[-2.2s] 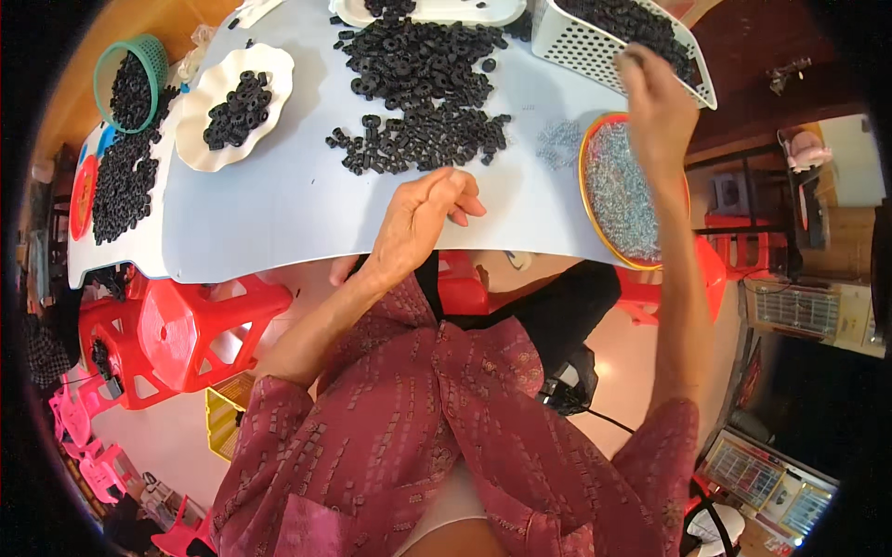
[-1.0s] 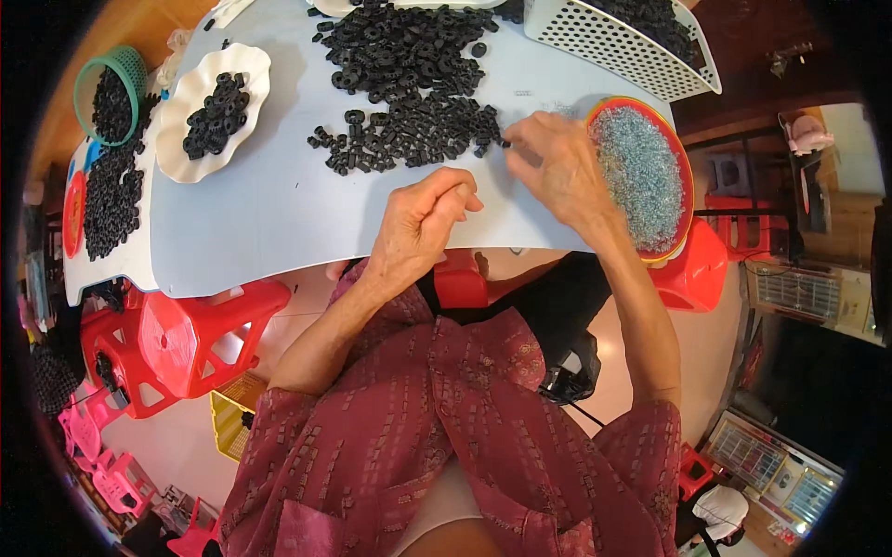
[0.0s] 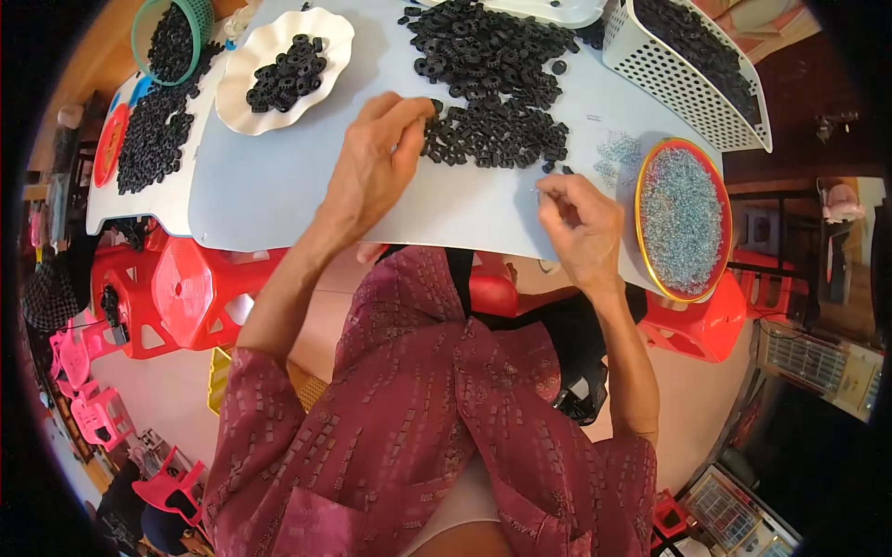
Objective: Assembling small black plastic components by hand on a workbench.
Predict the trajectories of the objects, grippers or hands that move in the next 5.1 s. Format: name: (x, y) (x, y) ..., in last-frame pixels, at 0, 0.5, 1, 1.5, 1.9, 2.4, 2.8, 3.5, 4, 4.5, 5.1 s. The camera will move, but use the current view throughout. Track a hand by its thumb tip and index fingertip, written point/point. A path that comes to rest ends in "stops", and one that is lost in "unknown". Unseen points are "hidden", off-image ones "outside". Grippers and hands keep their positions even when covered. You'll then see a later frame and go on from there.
black plastic ring: (435, 106) (486, 148) (535, 192) (548, 200) (545, 185) (545, 196) (544, 195) (545, 194) (529, 187) (535, 189) (537, 190)
small black plastic insert: (567, 170) (567, 170) (567, 170) (567, 170) (567, 170) (567, 170) (567, 170) (567, 170) (564, 176) (553, 180) (545, 183)
tiny metal spring: (538, 191) (532, 190) (552, 191) (557, 188) (554, 186) (558, 194) hidden hidden hidden hidden hidden
left hand: (417, 125)/(427, 109) (423, 97)/(432, 76) (519, 194)/(530, 187) (534, 204)/(541, 198) (535, 197)/(542, 187) (535, 210)/(539, 196) (535, 203)/(543, 192) (536, 199)/(545, 190) (521, 192)/(531, 183) (527, 192)/(538, 184) (529, 194)/(542, 186)
right hand: (545, 202)/(548, 187) (539, 198)/(540, 188) (561, 201)/(559, 183) (565, 198)/(563, 181) (561, 198)/(559, 182) (565, 198)/(564, 182) (565, 199)/(563, 183) (560, 196)/(553, 184) (570, 184)/(569, 170) (556, 192)/(549, 172) (556, 188)/(547, 174)

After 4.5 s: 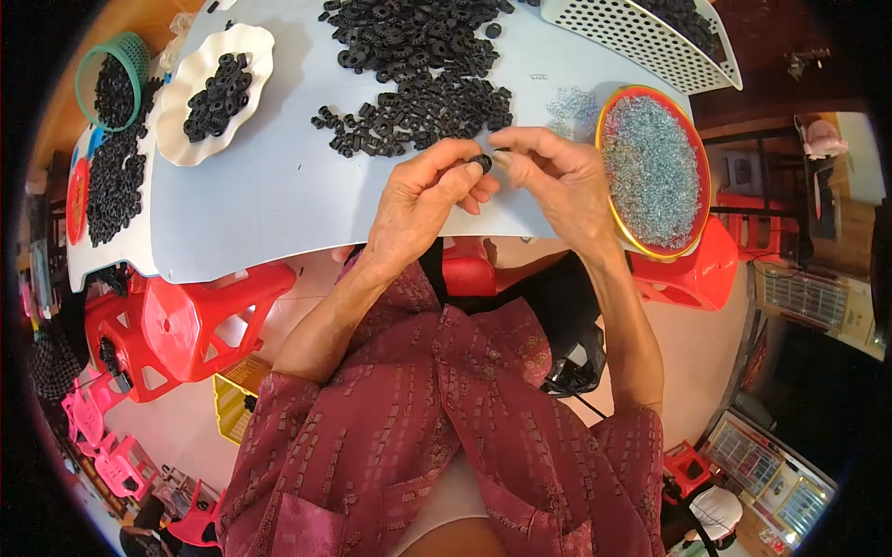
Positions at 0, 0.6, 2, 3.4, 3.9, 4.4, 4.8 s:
black plastic ring: (481, 163) (484, 164) (494, 163) (497, 169) (501, 166) (499, 165) (605, 41)
left hand: (473, 167)/(486, 157) (476, 170)/(491, 159) (483, 159)/(500, 167) (483, 157)/(497, 178) (486, 154)/(504, 179) (484, 154)/(506, 174) (435, 155)/(470, 173)
right hand: (504, 162)/(494, 142) (504, 158)/(494, 145) (510, 164)/(503, 148) (484, 183)/(496, 145) (484, 180)/(497, 143) (486, 179)/(495, 147) (587, 45)/(589, 33)

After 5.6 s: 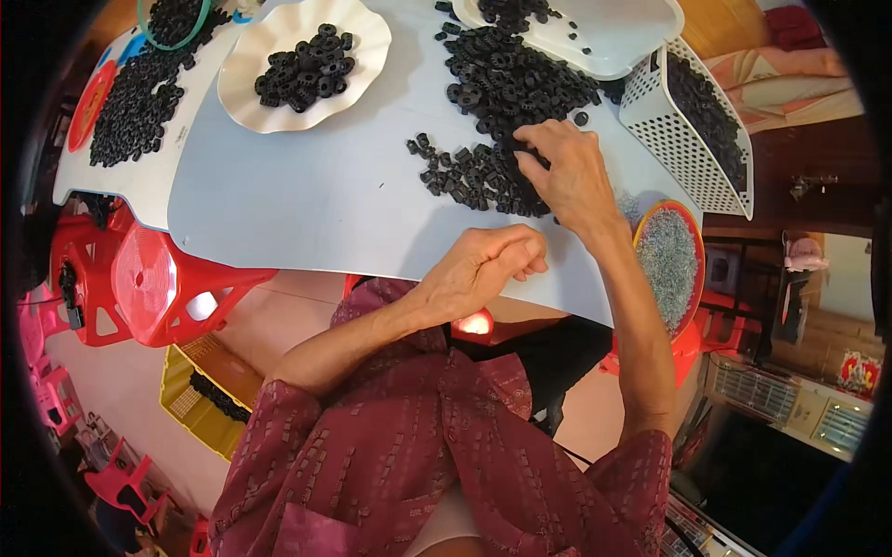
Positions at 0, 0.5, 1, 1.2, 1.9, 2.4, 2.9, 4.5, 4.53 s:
black plastic ring: hidden (535, 171) (538, 222) (535, 228) (532, 237) (535, 240) (530, 248) (530, 238) (530, 237)
left hand: (530, 246)/(538, 262) (516, 233)/(534, 235) (524, 216)/(537, 218) (530, 233)/(542, 229) (528, 244)/(533, 233) (529, 247)/(535, 236) (523, 256)/(533, 245) (527, 245)/(532, 233) (526, 243)/(532, 233)
right hand: (524, 157)/(522, 138) (539, 187)/(537, 172) (552, 237)/(552, 218) (551, 238)/(544, 223) (560, 207)/(558, 188) (586, 197)/(583, 184) (590, 202)/(586, 189) (597, 182)/(595, 171) (591, 190)/(588, 180)

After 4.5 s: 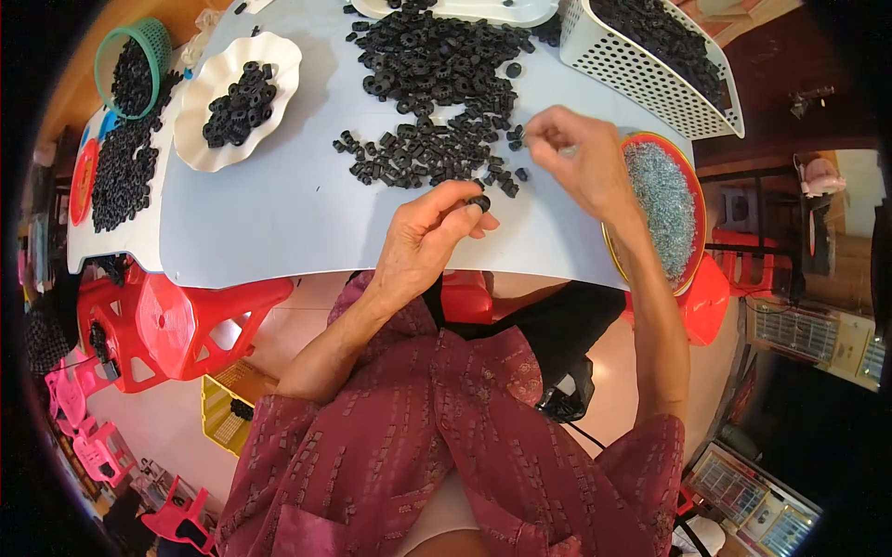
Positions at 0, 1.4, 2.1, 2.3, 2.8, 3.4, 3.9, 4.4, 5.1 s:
small black plastic insert: hidden hidden hidden hidden hidden hidden (465, 138) (498, 166) (528, 195)
right hand: (542, 140)/(537, 131) (487, 175)/(480, 176) (425, 135)/(412, 121) (448, 142)/(436, 124) (469, 134)/(459, 121) (488, 136)/(480, 127) (479, 144)/(474, 134) (510, 177)/(505, 158) (532, 207)/(529, 190)

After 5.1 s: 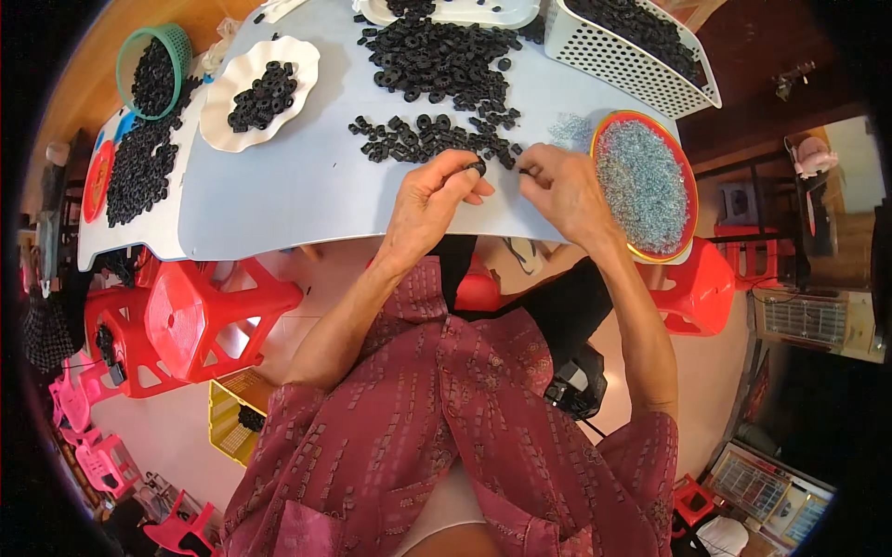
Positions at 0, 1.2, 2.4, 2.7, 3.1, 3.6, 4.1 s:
black plastic ring: (475, 167) (481, 165) (490, 168) (499, 165) (497, 160) (495, 154) (500, 165)
small black plastic insert: (524, 171) (486, 158) hidden hidden hidden hidden hidden
left hand: (471, 174)/(481, 167) (472, 171)/(487, 167) (482, 175)/(494, 172) (489, 170)/(496, 169) (487, 166)/(501, 168) (483, 156)/(501, 159) (485, 160)/(498, 173)
right hand: (528, 181)/(525, 167) (494, 165)/(487, 154) (502, 170)/(495, 157) (508, 169)/(502, 157) (505, 169)/(500, 151) (499, 175)/(500, 138) (491, 182)/(502, 149)

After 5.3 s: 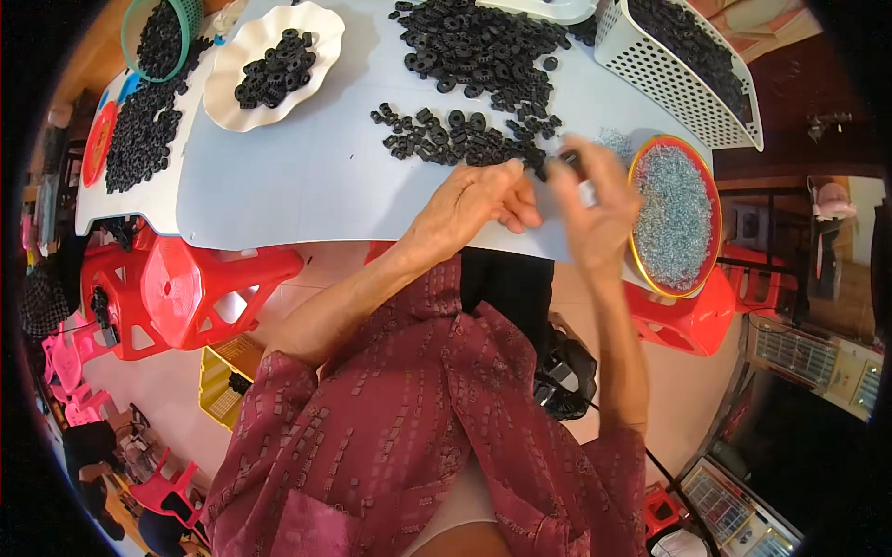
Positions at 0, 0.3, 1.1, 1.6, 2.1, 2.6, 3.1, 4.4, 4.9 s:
black plastic ring: (571, 164) (705, 53) hidden hidden hidden hidden hidden hidden hidden
black plastic ring: (477, 121) (477, 121) (489, 122) (523, 173) (530, 190) (527, 192) (521, 189) stops
left hand: (513, 166)/(530, 204) (515, 183)/(518, 203) (515, 194)/(516, 203) (512, 181)/(514, 176) (525, 201)/(524, 187) (518, 198)/(522, 187) (518, 190)/(518, 180) (516, 201)/(521, 188) (516, 193)/(524, 180)
right hand: (556, 164)/(571, 140) (683, 49)/(698, 44) (498, 134)/(497, 118) (530, 171)/(533, 161) (537, 197)/(536, 187) (530, 206)/(533, 190) (564, 172)/(564, 160) (593, 169)/(590, 159) (566, 160)/(563, 153)

